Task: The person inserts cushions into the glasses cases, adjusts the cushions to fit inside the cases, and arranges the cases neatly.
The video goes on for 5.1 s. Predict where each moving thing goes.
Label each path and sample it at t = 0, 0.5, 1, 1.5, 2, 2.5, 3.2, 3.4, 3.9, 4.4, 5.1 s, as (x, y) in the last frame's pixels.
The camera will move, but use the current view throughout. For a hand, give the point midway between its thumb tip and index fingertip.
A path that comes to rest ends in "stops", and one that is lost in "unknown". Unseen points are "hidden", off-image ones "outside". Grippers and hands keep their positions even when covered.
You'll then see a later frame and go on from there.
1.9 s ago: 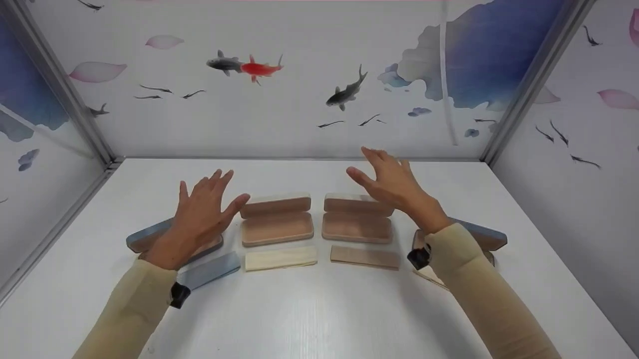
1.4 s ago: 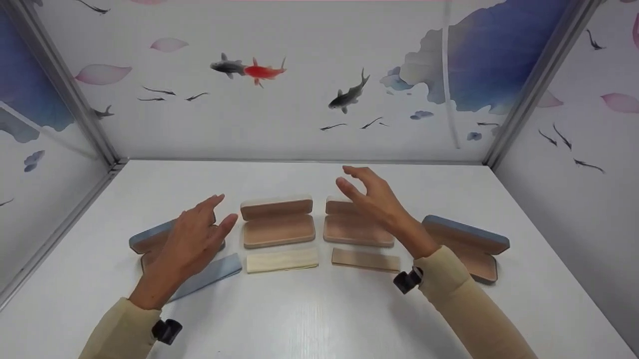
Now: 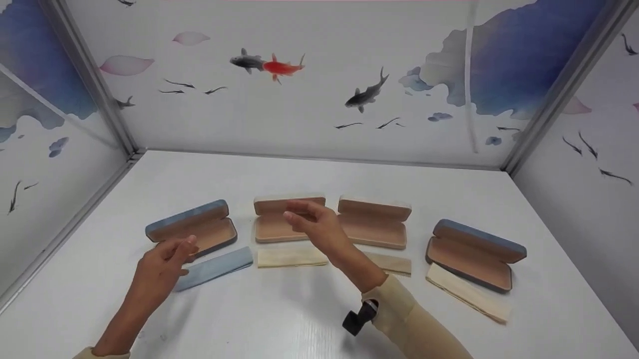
light blue folded cloth: (214, 268) (214, 268) (214, 268) (210, 270) (209, 271) (210, 271) (207, 260) (205, 258) (199, 250) (193, 242) (193, 241)
left hand: (202, 239) (181, 257) (172, 271) (182, 278) (184, 279) (184, 275) (178, 265) (176, 263) (171, 257) (164, 250) (166, 249)
right hand: (292, 211) (273, 229) (259, 240) (251, 248) (250, 253) (249, 254) (247, 237) (245, 236) (239, 229) (233, 224) (233, 220)

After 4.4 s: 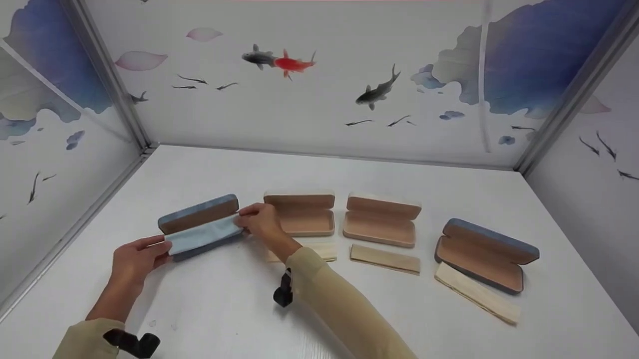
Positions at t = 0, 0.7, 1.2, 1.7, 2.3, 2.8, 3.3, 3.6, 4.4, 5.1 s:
left hand: (175, 242) (177, 242) (178, 243) (177, 244) (177, 245) (162, 234) (165, 223) (168, 222) (169, 223) (172, 226)
right hand: (243, 219) (242, 215) (242, 216) (243, 217) (243, 218) (246, 205) (243, 194) (242, 197) (240, 202) (238, 203)

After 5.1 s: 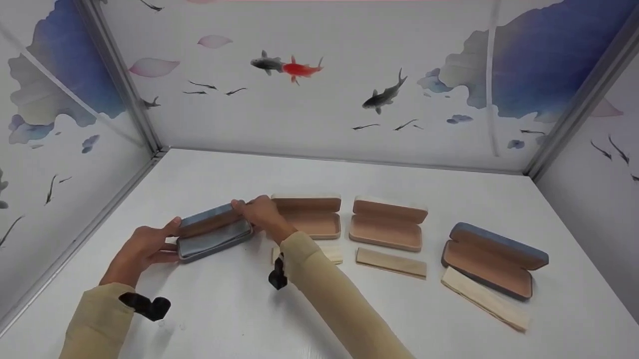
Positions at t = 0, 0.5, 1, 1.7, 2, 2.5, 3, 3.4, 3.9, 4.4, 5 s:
left hand: (181, 227) (183, 229) (182, 229) (184, 233) (185, 235) (185, 237) (187, 242) (187, 244) (187, 245) stops
right hand: (246, 206) (246, 208) (245, 212) (248, 213) (249, 214) (250, 216) (249, 221) (250, 221) stops

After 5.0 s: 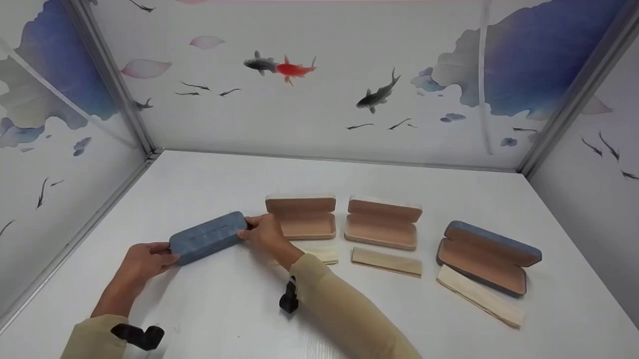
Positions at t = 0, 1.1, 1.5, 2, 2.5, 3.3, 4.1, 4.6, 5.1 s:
left hand: (180, 252) (186, 224) (213, 222) (245, 231) (266, 235) (283, 244) (281, 253) (281, 253) (281, 248)
right hand: (247, 226) (259, 216) (273, 218) (298, 215) (325, 220) (335, 238) (333, 249) stops

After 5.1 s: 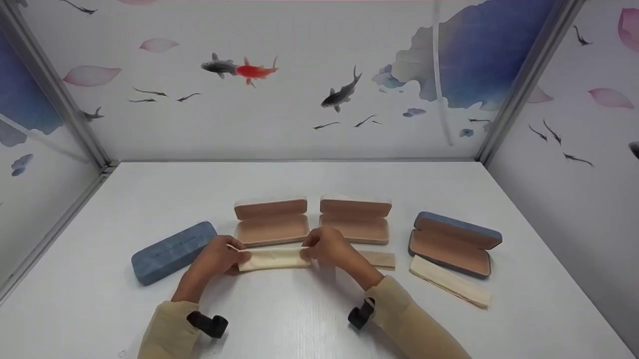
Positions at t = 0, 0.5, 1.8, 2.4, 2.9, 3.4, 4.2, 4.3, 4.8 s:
cream folded cloth: (275, 259) (274, 250) (269, 226) (270, 225) (271, 226) stops
left hand: (254, 254) (255, 246) (243, 225) (245, 221) (247, 222) (247, 225) (246, 223) (246, 223) (236, 209)
right hand: (308, 252) (308, 243) (306, 217) (307, 217) (307, 218) (306, 219) (306, 219) (307, 219) (313, 205)

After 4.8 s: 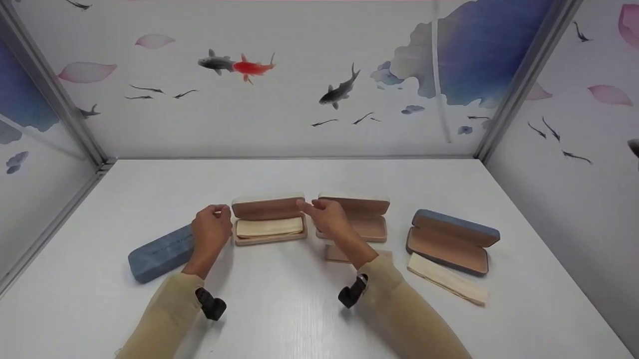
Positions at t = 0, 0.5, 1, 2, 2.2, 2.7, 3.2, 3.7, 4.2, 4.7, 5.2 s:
left hand: (234, 207) (236, 207) (237, 204) (247, 210) (246, 211) (245, 214) (246, 216) (245, 220) (246, 222) (248, 224) (251, 227)
right hand: (311, 202) (301, 198) (304, 196) (305, 197) (305, 198) (304, 205) (303, 209) (301, 219) (302, 219) (299, 223) (301, 225)

